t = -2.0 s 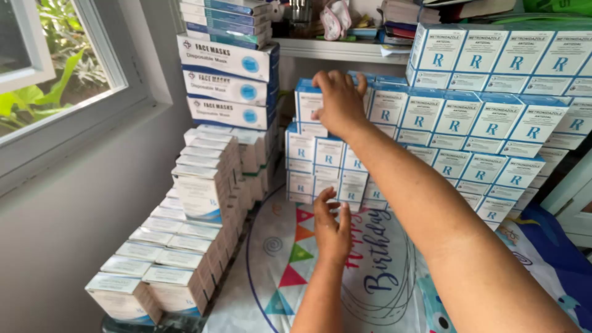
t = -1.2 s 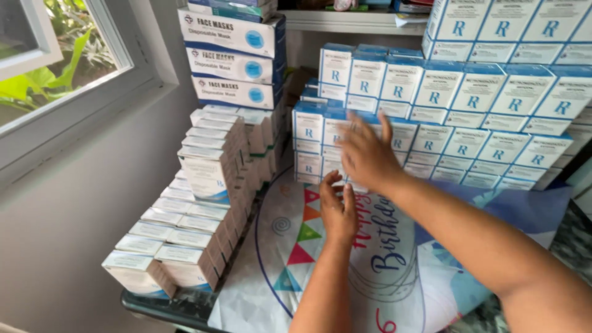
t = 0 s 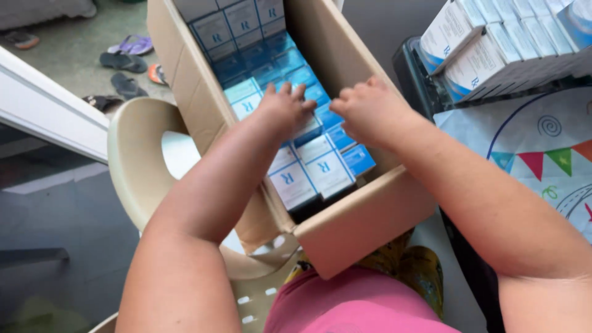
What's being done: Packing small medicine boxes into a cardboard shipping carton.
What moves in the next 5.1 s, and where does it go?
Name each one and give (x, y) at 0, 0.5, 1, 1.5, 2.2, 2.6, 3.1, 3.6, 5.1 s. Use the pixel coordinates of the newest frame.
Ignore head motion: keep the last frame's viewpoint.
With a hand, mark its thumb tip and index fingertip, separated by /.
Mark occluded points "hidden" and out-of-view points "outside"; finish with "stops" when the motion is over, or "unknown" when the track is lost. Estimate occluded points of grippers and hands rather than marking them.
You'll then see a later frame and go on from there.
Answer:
blue and white Rx medicine box: (302, 125) (477, 125) outside outside outside outside outside outside outside
left hand: (289, 122)/(315, 104) (445, 160)/(455, 97) outside outside outside outside outside outside outside
right hand: (348, 125)/(342, 113) (502, 134)/(502, 75) outside outside outside outside outside outside outside

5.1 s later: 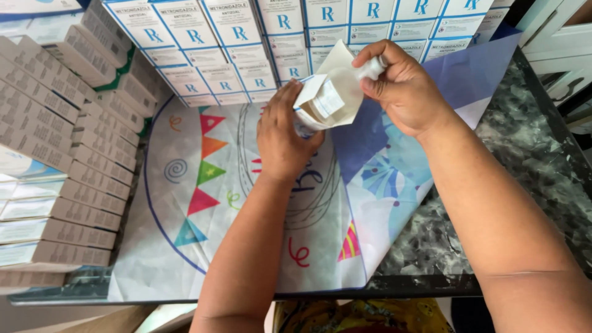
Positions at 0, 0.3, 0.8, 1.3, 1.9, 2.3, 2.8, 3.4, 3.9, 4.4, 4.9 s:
blue and white Rx medicine box: (319, 109) (323, 110) (321, 103) (321, 115) (326, 117) (321, 118) (316, 117) (225, 36) outside outside outside
small clear plastic medicine bottle: (339, 90) (341, 95) (334, 93) (318, 104) hidden hidden hidden hidden hidden hidden hidden
left hand: (319, 128)/(296, 84) (321, 128)/(300, 86) (329, 131)/(294, 84) (331, 124)/(289, 87) (333, 128)/(293, 99) (329, 127)/(284, 102) (324, 146)/(303, 104) (240, 97)/(226, 73) (215, 112)/(227, 98) (217, 111)/(228, 96) (223, 91)/(231, 76)
right hand: (361, 81)/(361, 64) (359, 86)/(361, 64) (351, 84)/(357, 64) (343, 101)/(342, 77) (334, 93)/(328, 72) (323, 112)/(316, 103) (320, 139)/(303, 98) (262, 62)/outside outside outside (231, 131)/(203, 121)

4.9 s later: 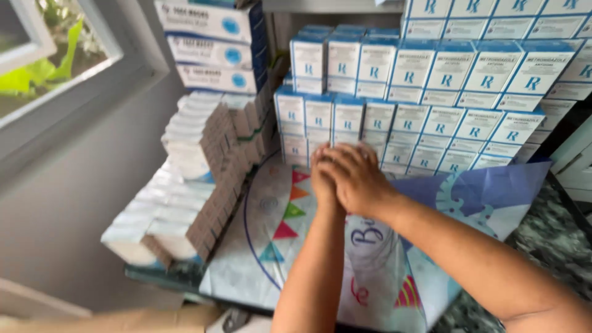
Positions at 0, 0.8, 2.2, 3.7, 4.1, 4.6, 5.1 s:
blue and white Rx medicine box: hidden outside (348, 182) (358, 166) (361, 168) (374, 183) (362, 175)
left hand: (317, 157)/(325, 148) outside (336, 188)/(325, 164) (350, 175)/(333, 170) (353, 176)/(338, 172) (365, 186)/(352, 176) (354, 176)/(347, 174)
right hand: (334, 182)/(320, 171) outside (358, 182)/(361, 161) (399, 169)/(396, 170) (470, 184)/(468, 185) (401, 152)/(402, 155) (391, 160)/(388, 158)

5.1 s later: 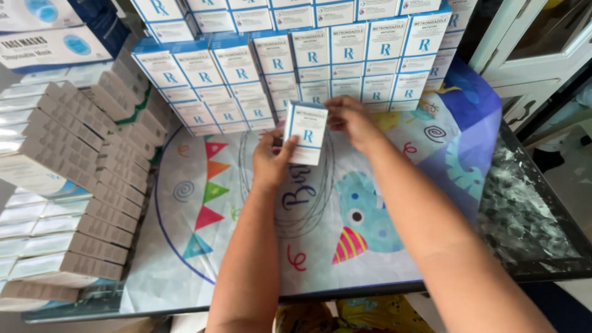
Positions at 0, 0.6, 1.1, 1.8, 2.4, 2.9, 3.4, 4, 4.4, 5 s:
blue and white Rx medicine box: (304, 132) (309, 132) (311, 141) (312, 138) (306, 143) (301, 141) (310, 150) (304, 144) stops
left hand: (294, 137)/(288, 135) (298, 137)/(290, 133) (293, 138)/(291, 129) (326, 156)/(301, 119) (324, 158)/(294, 124) (314, 155)/(284, 122) (323, 163)/(303, 126) (320, 157)/(286, 121) (325, 157)/(291, 120) (324, 158)/(292, 120)
right hand: (332, 107)/(328, 105) (366, 100)/(366, 102) (324, 136)/(323, 116) (318, 139)/(317, 109) (342, 111)/(332, 98) (327, 155)/(323, 154) (325, 154)/(320, 132) (331, 110)/(328, 100) (340, 101)/(336, 83) (333, 101)/(329, 99)

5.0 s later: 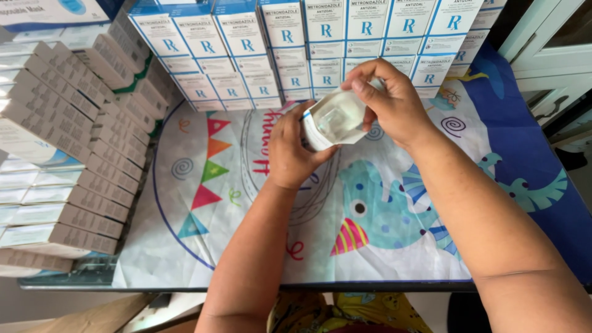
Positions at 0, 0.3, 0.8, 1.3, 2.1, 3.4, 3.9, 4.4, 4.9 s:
left hand: (340, 145)/(309, 102) (340, 143)/(304, 106) (340, 143)/(303, 107) (339, 143)/(303, 106) (340, 143)/(304, 107) (338, 138)/(325, 115) (333, 134)/(294, 106) (335, 142)/(300, 100) (332, 137)/(311, 106)
right hand: (356, 84)/(352, 81) (351, 90)/(355, 77) (351, 87)/(356, 80) (349, 88)/(355, 81) (350, 89)/(355, 81) (339, 116)/(354, 80) (329, 121)/(327, 109) (332, 125)/(335, 118) (341, 122)/(339, 116)

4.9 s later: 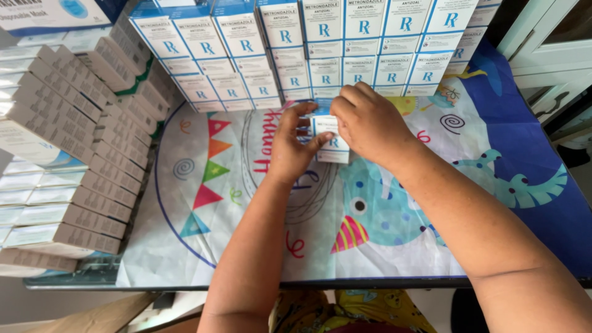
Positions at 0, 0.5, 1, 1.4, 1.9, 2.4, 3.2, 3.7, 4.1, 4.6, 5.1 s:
blue and white Rx medicine box: (330, 134) (335, 131) (392, 115) (436, 81) (429, 81) stops
blue and white Rx medicine box: hidden hidden hidden hidden hidden hidden outside outside (202, 195) (347, 123) (336, 133)
left hand: (332, 137)/(311, 106) (335, 141)/(316, 116) (352, 165)/(353, 138) (349, 165)/(349, 141) (349, 154)/(350, 136) (236, 193)/(237, 177) outside outside (177, 210)/(156, 152) (350, 138)/(327, 98) (328, 130)/(321, 101)
right hand: (340, 121)/(338, 116) (350, 137)/(347, 124) (395, 125)/(391, 83) (431, 89)/(457, 49) (433, 112)/(441, 88) (249, 179)/(236, 162) outside outside (236, 221)/(202, 155) (356, 119)/(361, 96) (348, 143)/(347, 101)

